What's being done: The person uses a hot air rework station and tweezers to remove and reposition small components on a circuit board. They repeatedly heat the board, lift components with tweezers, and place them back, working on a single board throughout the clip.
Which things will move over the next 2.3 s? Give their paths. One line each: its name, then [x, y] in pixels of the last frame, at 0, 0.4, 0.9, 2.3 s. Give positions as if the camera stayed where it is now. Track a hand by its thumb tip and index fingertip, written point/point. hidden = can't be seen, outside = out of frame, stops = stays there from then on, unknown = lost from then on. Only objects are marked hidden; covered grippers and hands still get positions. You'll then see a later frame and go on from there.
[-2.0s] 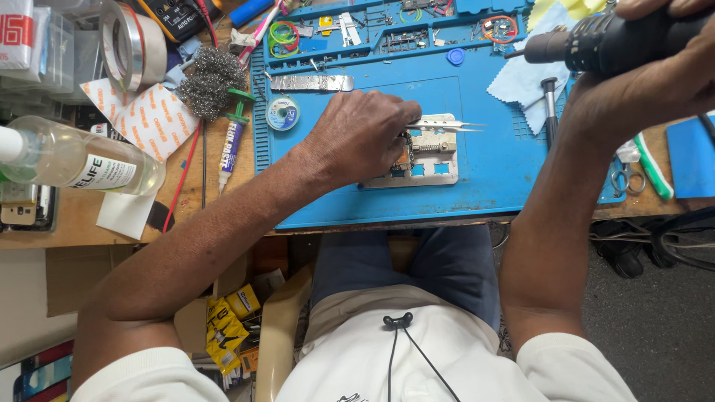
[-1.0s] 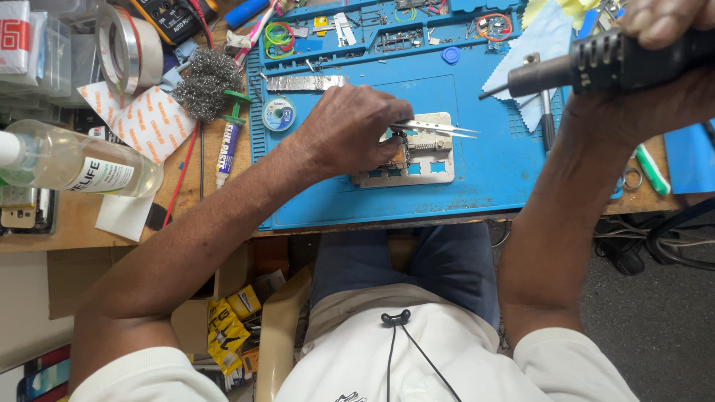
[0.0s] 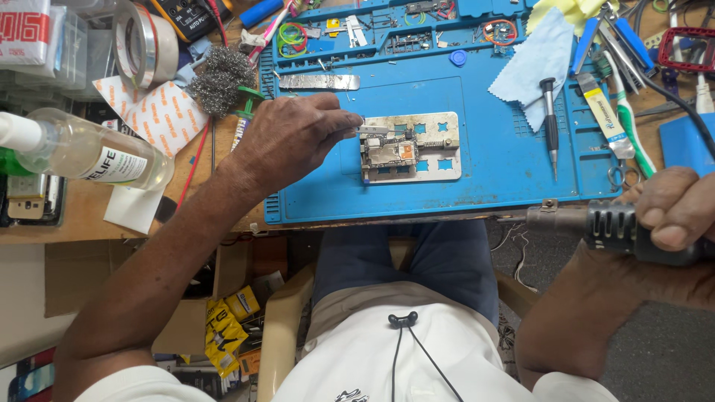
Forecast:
metal tweezers: [357, 131] [359, 130] [361, 129] [364, 106]
small black component: hidden hidden [402, 128] [414, 100]
left hand: [351, 132]/[355, 123] [353, 133]/[353, 123] [354, 134]/[356, 126] [365, 108]/[357, 105]
right hand: outside/[682, 247] outside/[672, 245] outside/[682, 243] outside/[700, 223]

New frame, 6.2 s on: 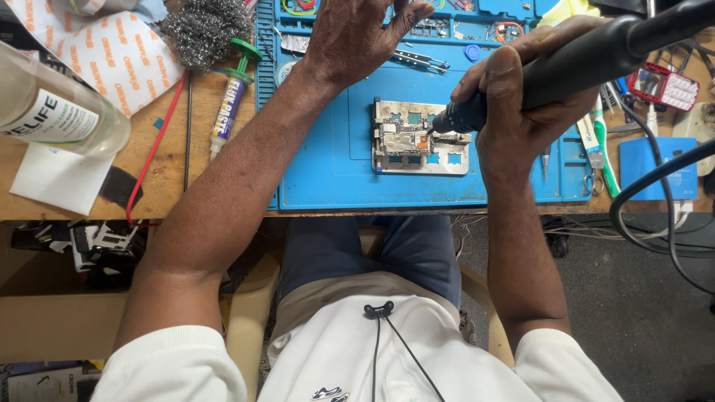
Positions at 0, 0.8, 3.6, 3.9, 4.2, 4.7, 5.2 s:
black hot air gun handpiece: [553, 74] [547, 70] [554, 102] [556, 99] [561, 92] [569, 68] [523, 36]
right hand: [507, 63]/[533, 47] [497, 57]/[527, 43] [496, 91]/[535, 74] [499, 85]/[532, 72] [504, 80]/[533, 67] [526, 68]/[537, 45] [641, 87]/[618, 17]

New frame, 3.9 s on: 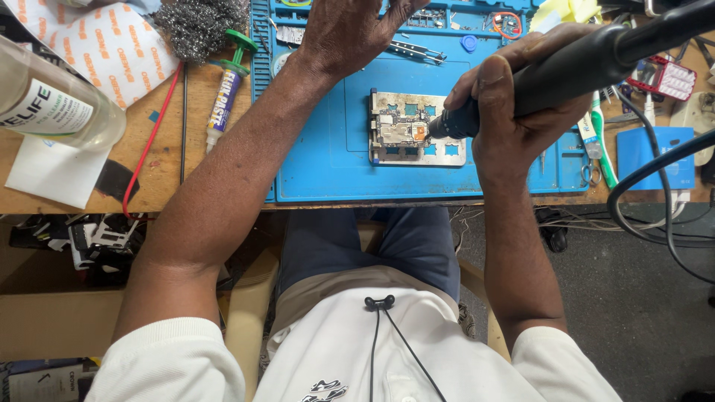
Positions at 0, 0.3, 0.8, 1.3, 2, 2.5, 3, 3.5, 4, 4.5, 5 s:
black hot air gun handpiece: [547, 80] [552, 72] [560, 48] [516, 18] [494, 26] [488, 26] [485, 23] [482, 22] [473, 16] [470, 12] [471, 5]
right hand: [491, 68]/[524, 54] [496, 62]/[525, 48] [517, 49]/[529, 27] [631, 66]/outside [545, 114]/[535, 103] [542, 110]/[533, 102] [541, 110]/[533, 102] [538, 113]/[531, 103] stops

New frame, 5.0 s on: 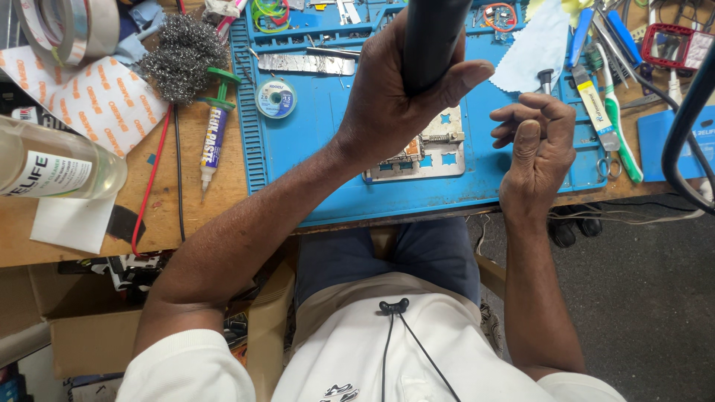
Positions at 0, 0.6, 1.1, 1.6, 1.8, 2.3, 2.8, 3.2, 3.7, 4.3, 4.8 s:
black hot air gun handpiece: [432, 38] [433, 39] [434, 40] [436, 50] [438, 53] [441, 57] [440, 58] [436, 57] [430, 57] [424, 50] [416, 41]
left hand: [483, 82]/[453, 68] [478, 83]/[453, 62] [479, 83]/[452, 69] [483, 92]/[453, 80] [484, 96]/[454, 84] [485, 103]/[456, 92] [484, 107]/[456, 99] [483, 108]/[454, 96] [480, 107]/[457, 86] [477, 97]/[450, 76] [470, 91]/[450, 63]

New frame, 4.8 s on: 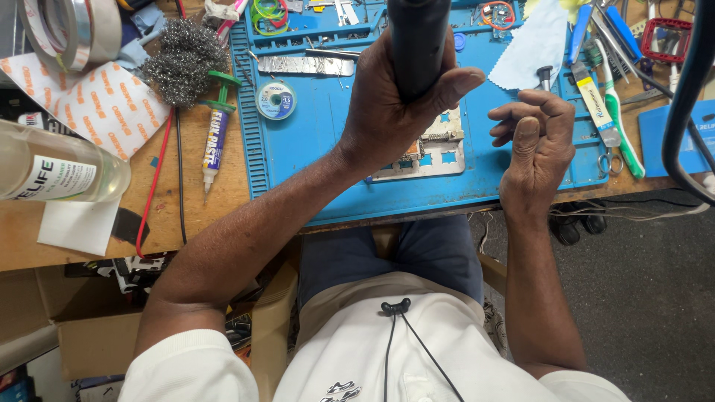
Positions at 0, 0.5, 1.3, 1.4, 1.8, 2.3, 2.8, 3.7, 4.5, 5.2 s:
black hot air gun handpiece: [418, 41] [417, 39] [422, 36] [422, 38] [428, 43] [432, 47] [438, 50] [436, 54] [428, 52] [426, 46]
left hand: [471, 90]/[451, 63] [469, 84]/[448, 59] [472, 70]/[449, 53] [472, 72]/[452, 53] [477, 80]/[453, 63] [479, 84]/[453, 71] [484, 92]/[458, 79] [485, 105]/[459, 87] [480, 101]/[453, 77] [479, 91]/[451, 70]

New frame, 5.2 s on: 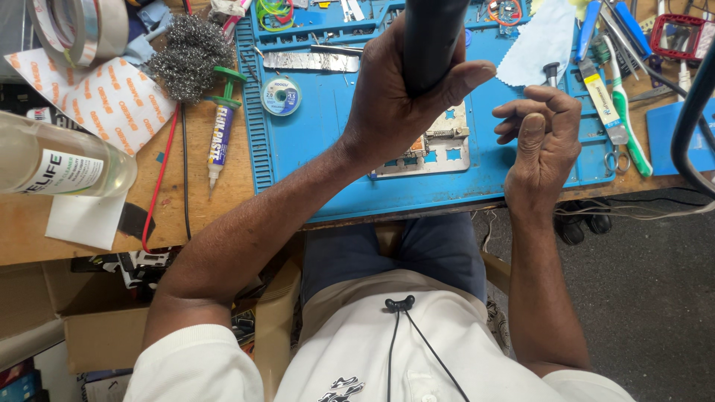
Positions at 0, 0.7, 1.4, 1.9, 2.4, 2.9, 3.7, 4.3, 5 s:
metal tweezers: [356, 51] [356, 51] [356, 51] [356, 51] [356, 51] [356, 51] [631, 81] [632, 104] [535, 190]
left hand: [484, 83]/[456, 63] [482, 76]/[455, 55] [487, 72]/[458, 64] [488, 79]/[457, 72] [484, 76]/[455, 68] [486, 81]/[457, 74] [486, 81]/[460, 77] [488, 85]/[461, 77] [486, 94]/[469, 77]
right hand: [531, 118]/[528, 102] [531, 117]/[526, 102] [533, 114]/[528, 99] [607, 79]/[614, 61] [624, 79]/[623, 60] [419, 78]/[422, 63] [533, 110]/[570, 73] [507, 129]/[531, 110] [458, 169]/[468, 154]

